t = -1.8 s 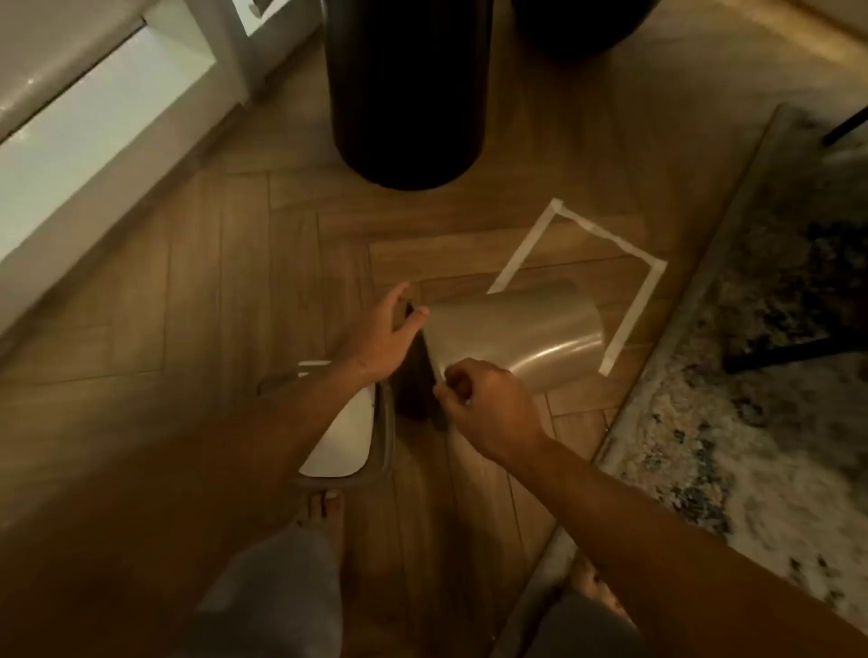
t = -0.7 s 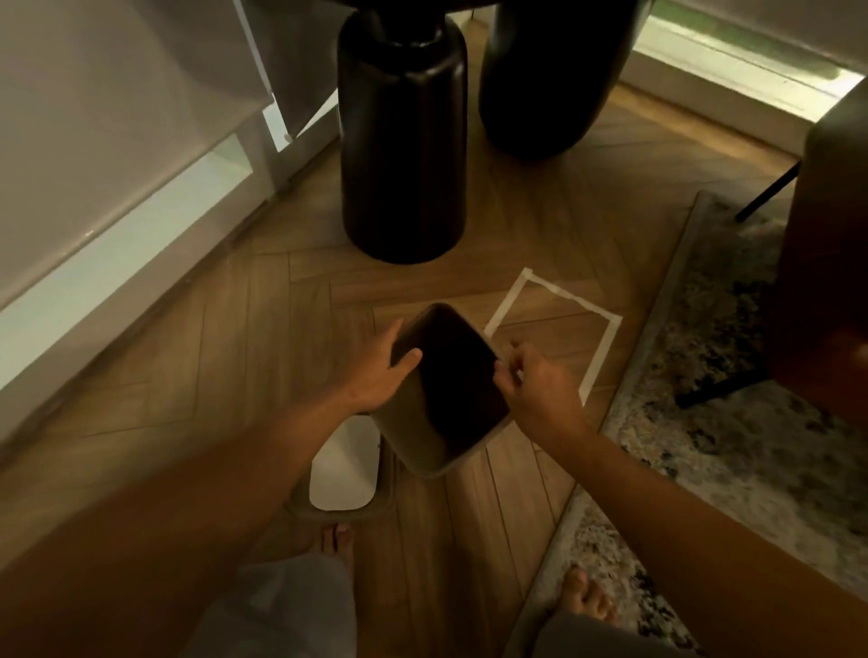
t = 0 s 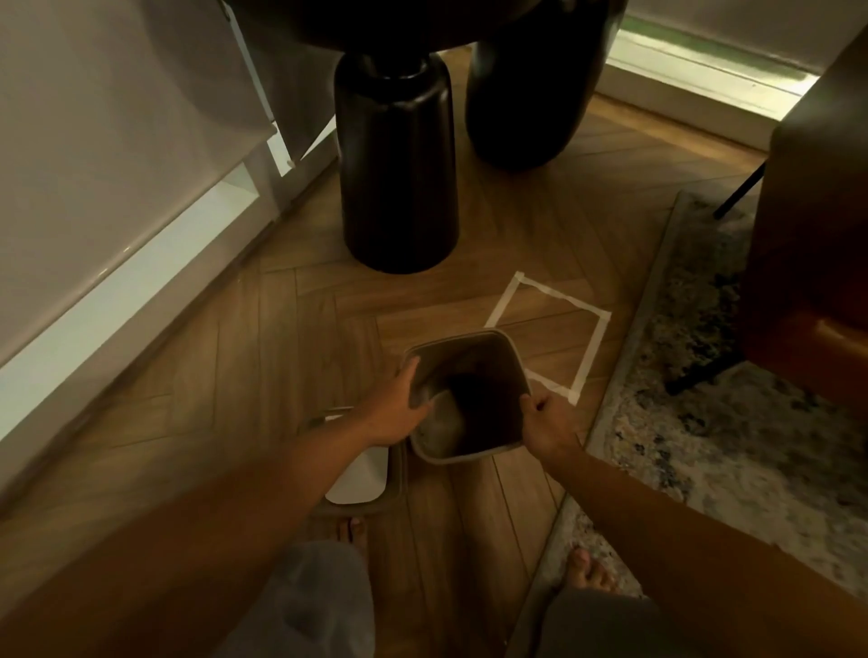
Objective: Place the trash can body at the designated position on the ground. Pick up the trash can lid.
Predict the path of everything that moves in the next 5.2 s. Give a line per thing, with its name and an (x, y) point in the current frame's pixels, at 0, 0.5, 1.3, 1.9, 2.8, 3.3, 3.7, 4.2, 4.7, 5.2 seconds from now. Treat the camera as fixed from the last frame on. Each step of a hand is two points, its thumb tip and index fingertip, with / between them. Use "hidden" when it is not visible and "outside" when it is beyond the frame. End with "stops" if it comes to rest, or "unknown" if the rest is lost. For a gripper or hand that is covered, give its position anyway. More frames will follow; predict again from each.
beige trash can body: (468, 396) (471, 397) (522, 417) (515, 424) (526, 418) stops
trash can lid with white swing flap: (358, 472) (358, 472) (358, 472) (358, 472) (358, 472) (358, 462) (358, 456) (362, 344) (460, 314) (535, 333)
left hand: (436, 402)/(417, 352) (432, 408)/(416, 356) (490, 413)/(482, 357) (456, 413)/(455, 373) (292, 421)/(284, 399) unknown
right hand: (528, 393)/(523, 410) (525, 412)/(526, 412) (578, 467)/(578, 482) (527, 411)/(544, 372) (393, 371)/(399, 353) (373, 426)/(399, 401) (370, 435)/(403, 414) (390, 342)/(399, 320) (417, 379)/(414, 350) (594, 330)/(571, 326)

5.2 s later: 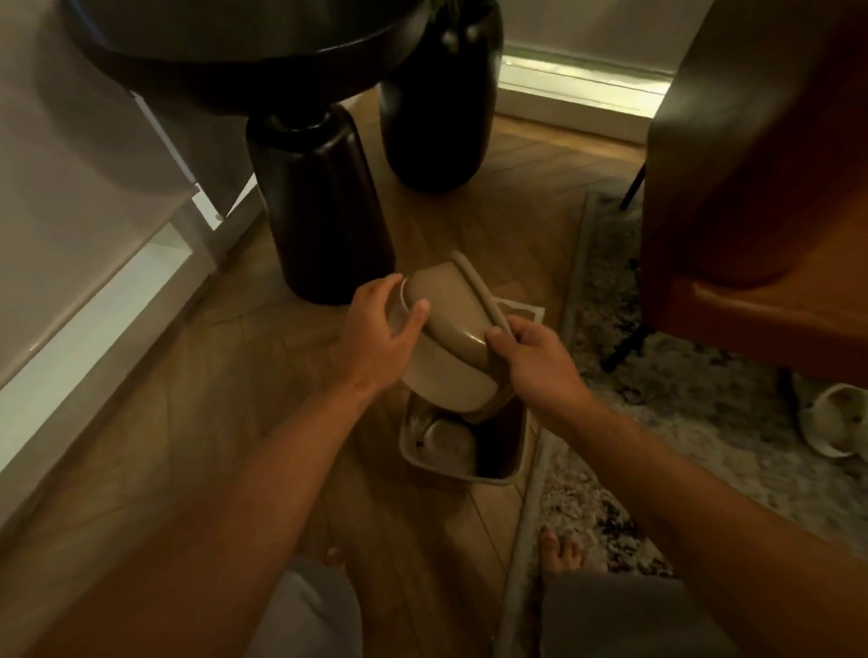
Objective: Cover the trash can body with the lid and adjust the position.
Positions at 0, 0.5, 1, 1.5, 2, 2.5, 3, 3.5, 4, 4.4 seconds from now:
trash can lid with white swing flap: (454, 336) (451, 361) (460, 390) (468, 410) (469, 410) (468, 406) (464, 407) (463, 410) stops
left hand: (423, 300)/(400, 273) (434, 361)/(400, 341) (433, 400)/(412, 362) (437, 420)/(421, 371) (432, 414)/(418, 384) (422, 401)/(414, 379) (408, 411)/(406, 393) (417, 416)/(402, 392) (445, 435)/(415, 370) (446, 447)/(412, 375)
right hand: (491, 325)/(474, 325) (518, 354)/(501, 346) (525, 395)/(517, 379) (529, 430)/(512, 426) (527, 430)/(523, 414) (513, 401)/(523, 379) (503, 418)/(520, 383) (484, 442)/(513, 393) (467, 459)/(521, 401) (462, 479)/(517, 408)

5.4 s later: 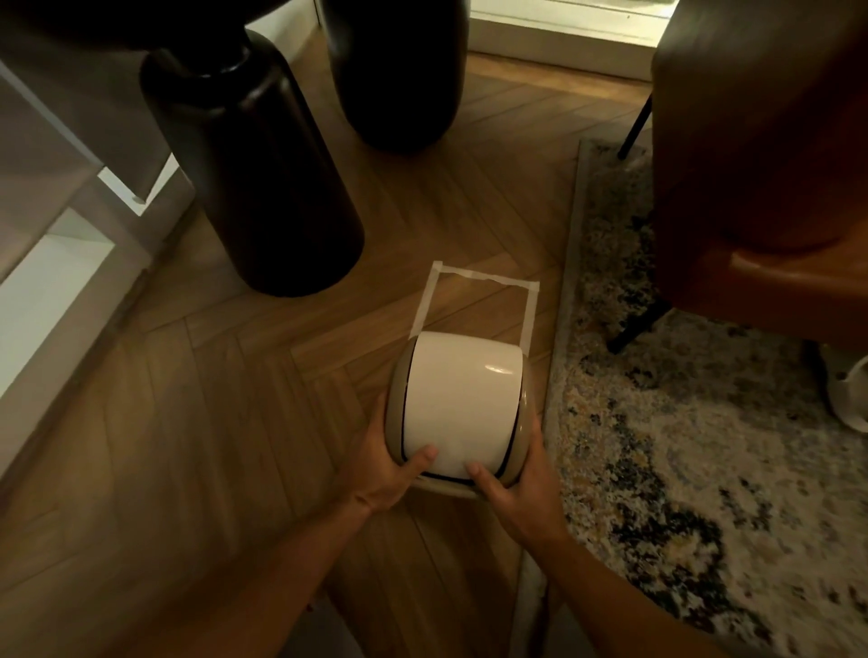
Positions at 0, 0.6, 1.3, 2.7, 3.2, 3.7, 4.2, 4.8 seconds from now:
beige trash can body: hidden hidden (473, 342) (472, 253) (473, 256) (492, 271) (494, 303) (485, 323)
trash can lid with white swing flap: (458, 408) (466, 345) (485, 264) (482, 172) (481, 178) (508, 193) (511, 224) (500, 245)
left hand: (440, 447)/(397, 388) (450, 376)/(406, 331) (472, 288)/(433, 249) (474, 195)/(439, 166) (450, 197)/(427, 178) (467, 216)/(450, 197) (464, 250)/(449, 228) (446, 272)/(435, 250)
right hand: (466, 464)/(527, 397) (476, 393)/(523, 329) (496, 304)/(530, 257) (495, 209)/(521, 175) (515, 194)/(539, 181) (541, 215)/(561, 204) (551, 254)/(567, 242) (540, 291)/(551, 260)

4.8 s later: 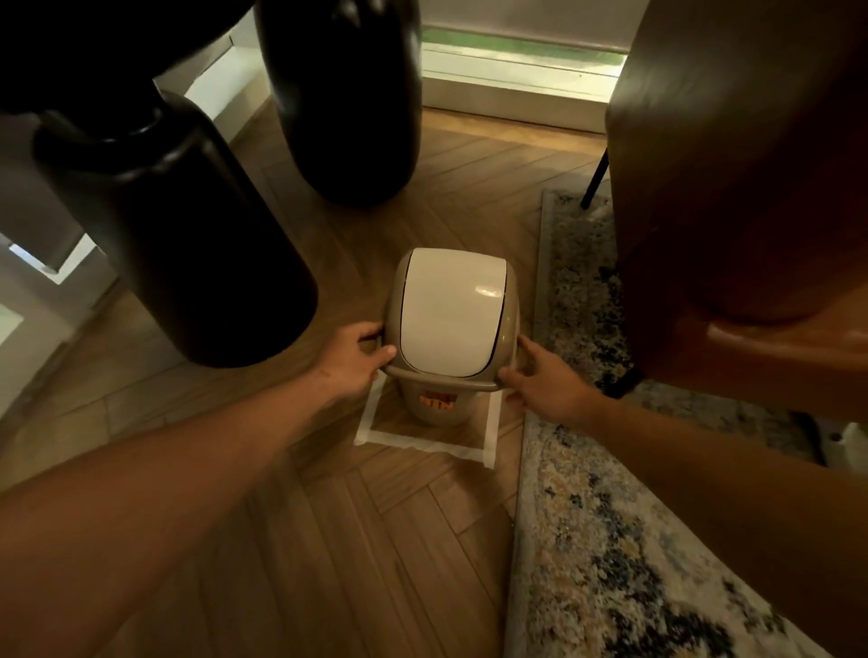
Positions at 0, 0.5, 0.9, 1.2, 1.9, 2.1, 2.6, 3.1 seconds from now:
beige trash can body: (439, 404) (438, 390) (437, 392) (438, 389) (434, 384) stops
trash can lid with white swing flap: (452, 316) (451, 302) stops
left hand: (391, 349)/(380, 322) (392, 336)/(384, 310) (420, 363)/(380, 268) (423, 362)/(397, 263) (416, 356)/(387, 261) (410, 355)/(398, 285) (408, 358)/(385, 269) (401, 357)/(386, 273)
right hand: (498, 369)/(510, 330) (495, 361)/(514, 314) (462, 370)/(513, 281) (460, 369)/(507, 270) (449, 362)/(510, 274) (451, 360)/(525, 282) (452, 372)/(504, 279) (466, 371)/(505, 283)

